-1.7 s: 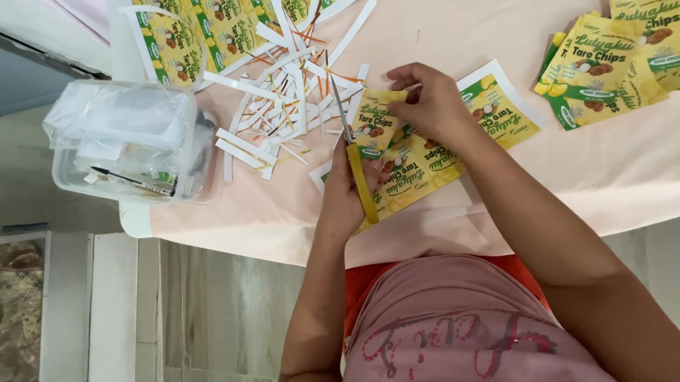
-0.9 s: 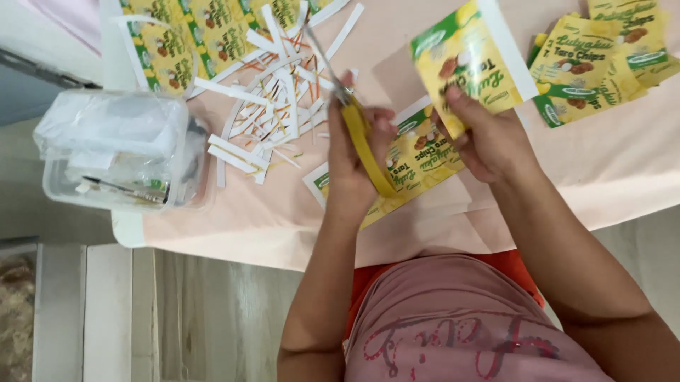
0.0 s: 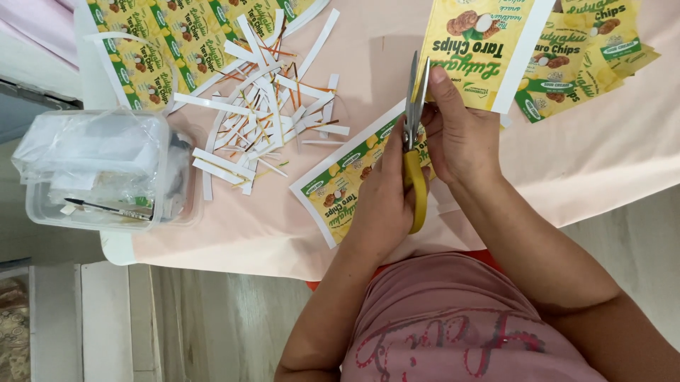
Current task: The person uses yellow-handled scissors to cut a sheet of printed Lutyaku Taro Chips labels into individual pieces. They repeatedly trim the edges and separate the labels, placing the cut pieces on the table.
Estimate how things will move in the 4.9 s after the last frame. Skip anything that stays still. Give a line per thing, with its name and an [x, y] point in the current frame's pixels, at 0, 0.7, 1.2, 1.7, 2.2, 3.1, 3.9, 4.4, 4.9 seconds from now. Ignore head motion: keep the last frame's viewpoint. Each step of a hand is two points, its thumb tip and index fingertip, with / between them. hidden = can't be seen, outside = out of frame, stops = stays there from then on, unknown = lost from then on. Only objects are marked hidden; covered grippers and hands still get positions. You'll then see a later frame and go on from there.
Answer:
yellow-handled scissors: [410, 149] [408, 147] [399, 138] [399, 139] [392, 131] [386, 124] [318, 104] [370, 96] [400, 140]
single Taro Chips label: [481, 45] [475, 45] [452, 52] [449, 55] [432, 71] [419, 82] [407, 92] [441, 54] [473, 33]
left hand: [427, 170]/[403, 119] [423, 167]/[400, 118] [420, 159]/[391, 111] [415, 161]/[392, 115] [411, 151]/[381, 102] [408, 149]/[373, 100] [352, 114]/[326, 94] [401, 118]/[367, 84] [416, 168]/[390, 115]
right hand: [437, 70]/[450, 51] [422, 55]/[430, 46] [406, 84]/[415, 76] [404, 81]/[410, 73] [395, 106]/[401, 103] [383, 109]/[388, 112] [426, 99]/[431, 103] [404, 83]/[408, 76] [441, 54]/[450, 66]

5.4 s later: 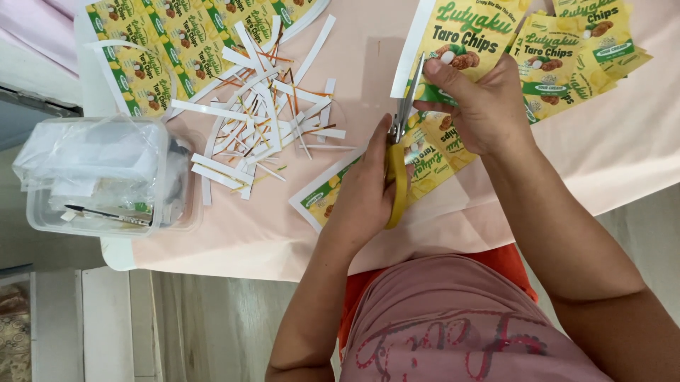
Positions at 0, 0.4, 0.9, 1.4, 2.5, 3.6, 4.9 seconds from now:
yellow-handled scissors: [396, 141] [394, 141] [393, 141] [392, 141] [392, 135] [386, 125] [339, 135]
single Taro Chips label: [462, 42] [460, 42] [458, 41] [452, 40] [435, 64] [414, 85] [555, 38]
strip of four Taro Chips labels: [419, 159] [419, 159] [419, 159] [419, 159] [419, 159] [419, 159] [420, 230]
left hand: [411, 168]/[389, 116] [410, 167]/[389, 116] [405, 170]/[389, 119] [403, 166]/[391, 122] [408, 162]/[387, 118] [402, 153]/[373, 97] [357, 154]/[337, 130]
right hand: [429, 63]/[435, 70] [425, 65]/[435, 69] [422, 67]/[436, 73] [427, 59]/[444, 83] [411, 77]/[412, 82] [386, 101]/[390, 104] [489, 212]/[481, 190]

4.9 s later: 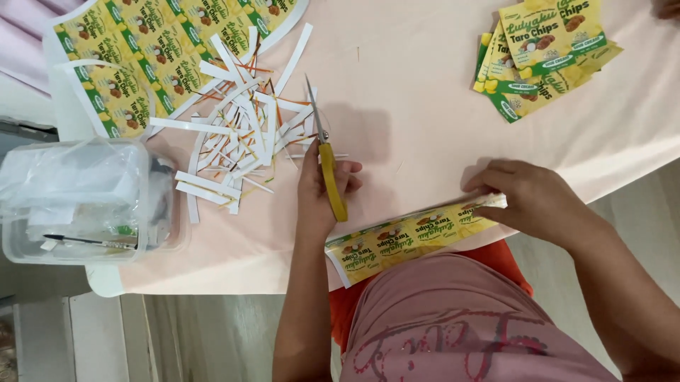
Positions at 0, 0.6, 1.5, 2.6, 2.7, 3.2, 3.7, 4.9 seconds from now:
yellow-handled scissors: [324, 144] [291, 147] [269, 134] [367, 157] [365, 154] [359, 152] [357, 148] [353, 146]
strip of four Taro Chips labels: [412, 236] [481, 151] [444, 134] [505, 59] [497, 63] [483, 64] [492, 44] [482, 48]
left hand: [343, 164]/[321, 139] [315, 161]/[304, 139] [308, 152]/[275, 124] [388, 184]/[356, 135] [386, 181]/[349, 131] [379, 180]/[343, 129] [375, 173]/[343, 127] [378, 167]/[344, 128]
right hand: [479, 211]/[469, 190] [563, 95]/[573, 91] [570, 41]/[558, 34] [400, 62]/[409, 44] [396, 71]/[412, 43] [392, 74]/[403, 51] [391, 69]/[384, 69] [386, 84]/[383, 79]

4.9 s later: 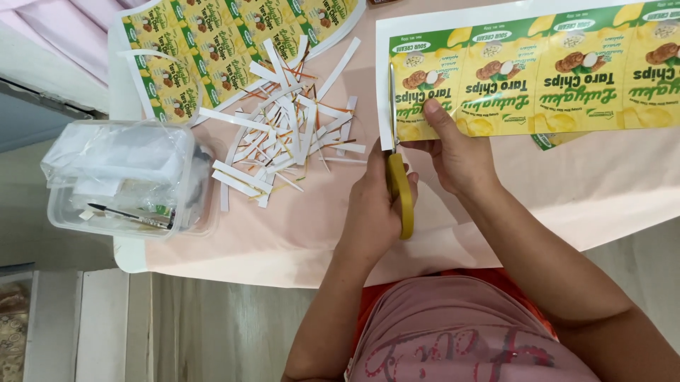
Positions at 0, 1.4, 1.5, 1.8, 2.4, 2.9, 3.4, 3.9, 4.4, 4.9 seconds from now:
yellow-handled scissors: [394, 152] [387, 149] [385, 145] [379, 144] [347, 124] [366, 127] [407, 163] [408, 171] [403, 170] [404, 167]
strip of four Taro Chips labels: [537, 72] [525, 88] [520, 89] [502, 86] [455, 42] [407, 71] [528, 63] [494, 77] [485, 76] [489, 75]
left hand: [417, 174]/[387, 135] [408, 170]/[374, 131] [406, 167]/[369, 128] [398, 164]/[372, 133] [370, 145]/[346, 117] [386, 156]/[357, 115] [425, 199]/[398, 142] [420, 202]/[393, 147] [416, 202]/[389, 145] [417, 198]/[391, 141]
right hand: [432, 98]/[427, 94] [407, 116]/[418, 110] [404, 119]/[417, 114] [399, 120]/[414, 120] [449, 161]/[439, 136] [452, 143]/[449, 83] [513, 55]/[580, 4] [479, 82]/[543, 24] [470, 80]/[523, 26] [471, 80]/[526, 27]

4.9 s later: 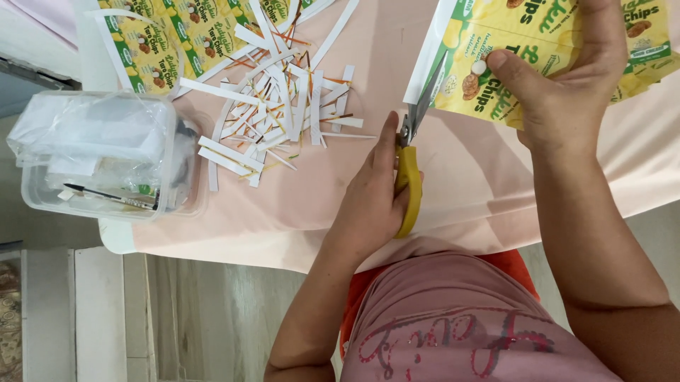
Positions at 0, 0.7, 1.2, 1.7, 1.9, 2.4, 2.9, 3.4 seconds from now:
strip of four Taro Chips labels: [507, 37] [509, 37] [508, 30] [499, 30] [487, 32] [487, 30] [487, 30] [481, 29]
left hand: [419, 177]/[391, 115] [420, 176]/[394, 115] [417, 176]/[398, 120] [417, 181]/[398, 123] [413, 176]/[386, 116] [408, 175]/[389, 116] [405, 185]/[397, 135] [411, 175]/[389, 113]
right hand: [486, 43]/outside [488, 45]/outside [490, 52]/outside [475, 60]/outside [451, 87]/[520, 1] [449, 91]/[516, 6] [448, 94]/[515, 9] [436, 118]/[489, 39]

